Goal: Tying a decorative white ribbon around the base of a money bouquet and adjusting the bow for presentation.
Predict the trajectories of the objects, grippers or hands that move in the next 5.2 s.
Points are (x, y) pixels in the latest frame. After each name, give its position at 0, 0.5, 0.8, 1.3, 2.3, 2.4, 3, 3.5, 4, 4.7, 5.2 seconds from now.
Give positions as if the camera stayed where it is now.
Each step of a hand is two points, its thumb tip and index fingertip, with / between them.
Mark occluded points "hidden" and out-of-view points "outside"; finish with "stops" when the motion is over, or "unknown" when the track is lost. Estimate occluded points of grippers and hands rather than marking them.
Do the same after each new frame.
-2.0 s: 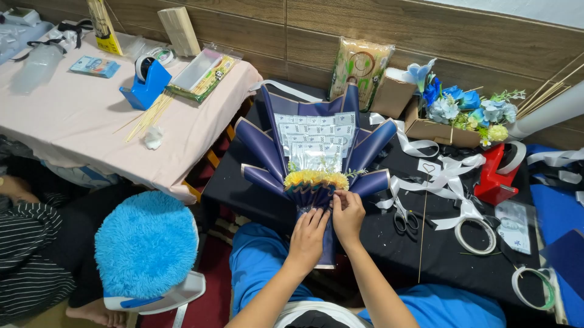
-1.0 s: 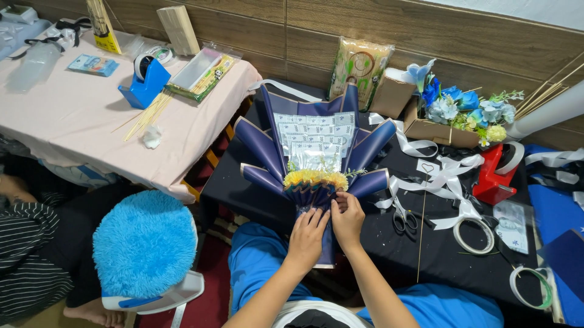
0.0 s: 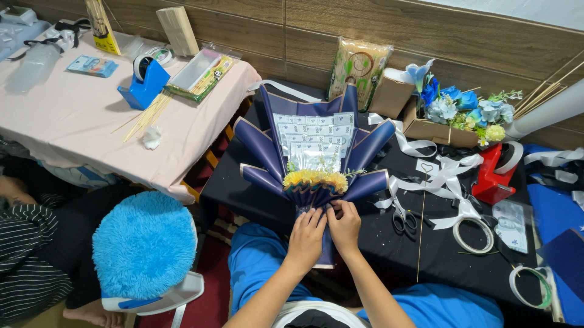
right hand: (330, 207)/(331, 204) (329, 213)/(322, 207) (331, 213)/(322, 208) (383, 199)/(375, 191) (510, 186)/(521, 180) (503, 182)/(507, 182) (506, 179)/(509, 183) (502, 182)/(503, 182) (503, 183)/(503, 182) (501, 193)/(499, 197) (501, 199)/(496, 207)

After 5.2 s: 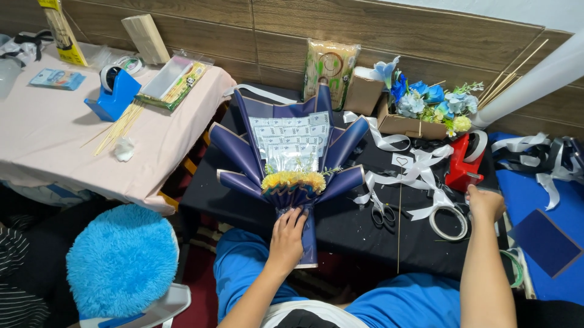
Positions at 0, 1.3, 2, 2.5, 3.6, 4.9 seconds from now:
piece of clear tape: (473, 180) (353, 193) (316, 203) (313, 202) hidden hidden
right hand: (472, 186)/(468, 194) (352, 205)/(348, 201) (314, 215)/(316, 208) (308, 211)/(312, 205) (304, 211)/(307, 208) (310, 205)/(314, 198)

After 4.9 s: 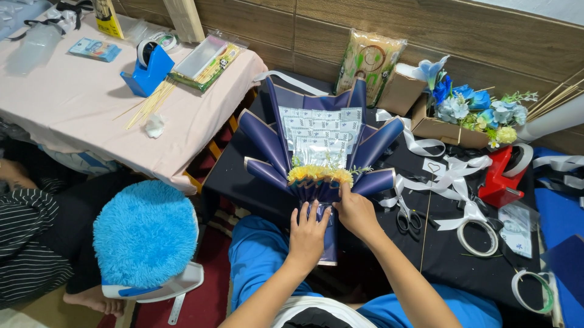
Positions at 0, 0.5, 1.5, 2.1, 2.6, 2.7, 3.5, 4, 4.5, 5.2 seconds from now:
left hand: (316, 224)/(330, 210) (316, 223)/(329, 209) (315, 224)/(322, 209) (315, 223)/(320, 209) stops
right hand: (336, 204)/(341, 198) (335, 205)/(340, 195) (336, 206)/(339, 208) stops

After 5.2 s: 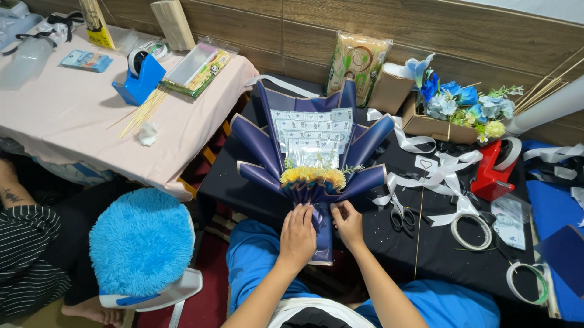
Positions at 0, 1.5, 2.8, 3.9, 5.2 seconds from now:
white ribbon strip: (390, 189) (390, 189) (390, 189) (390, 189) (357, 216)
right hand: (334, 205)/(332, 210) (336, 207)/(332, 210) (426, 208)/(428, 209) (431, 214)/(432, 216) (382, 235)/(380, 224)

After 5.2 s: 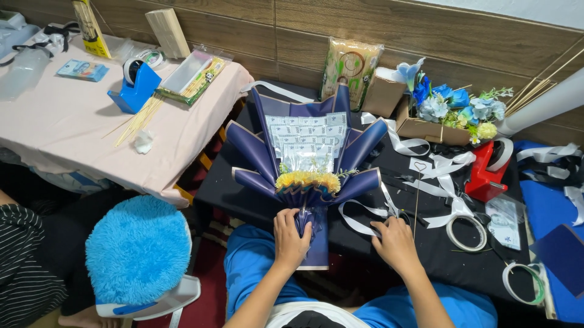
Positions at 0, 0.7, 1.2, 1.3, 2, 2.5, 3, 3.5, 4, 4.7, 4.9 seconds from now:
money bouquet in navy wrapping: (307, 170) (307, 170) (309, 170) (306, 169) (310, 167) (300, 163) (295, 164) (297, 158) (335, 173) stops
white ribbon strip: (351, 220) (347, 219) (346, 214) (344, 212) (356, 240) (346, 236) (367, 246) (332, 229) (353, 237) (355, 220) (357, 223)
left hand: (308, 224)/(299, 212) (309, 222)/(285, 219) (314, 221)/(298, 223) (319, 217)/(306, 220) (311, 219)/(303, 216) (302, 216)/(291, 209) (297, 217)/(289, 210) (294, 216)/(290, 205) (327, 225)/(317, 217) (331, 229)/(306, 219) (330, 227)/(304, 216)
right hand: (376, 237)/(374, 227) (353, 234)/(354, 217) (350, 234)/(345, 215) (345, 232)/(342, 215) (314, 227)/(320, 227) (318, 222)/(322, 213) (322, 202)/(319, 203) (353, 231)/(364, 217) (378, 237)/(381, 228) (375, 223)/(374, 222) (391, 227)/(391, 222)

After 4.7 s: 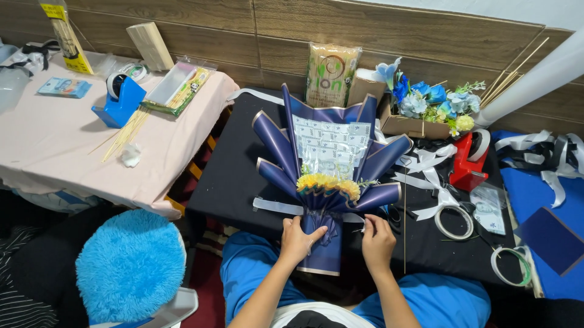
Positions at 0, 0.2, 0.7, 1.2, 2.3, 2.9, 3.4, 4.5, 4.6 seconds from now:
money bouquet in navy wrapping: (328, 176) (326, 175) (326, 176) (327, 175) (327, 176) (326, 176) (317, 174) stops
white ribbon strip: (348, 218) (350, 221) (349, 220) (348, 222) (291, 207) (291, 205) (278, 205) (314, 214) (315, 214)
left hand: (325, 228)/(301, 220) (324, 226)/(298, 218) (325, 227)/(295, 210) (324, 227)/(295, 208) (278, 205)/(269, 203) (282, 204)/(273, 201) (269, 205)/(259, 195) (310, 220)/(312, 213) (310, 220)/(313, 212)
right hand: (368, 219)/(366, 218) (383, 222)/(383, 217) (390, 219)/(382, 213) (348, 229)/(348, 216) (324, 228)/(326, 214) (324, 228)/(325, 214) (308, 228)/(310, 214) (314, 221)/(319, 218) (312, 214)/(317, 216)

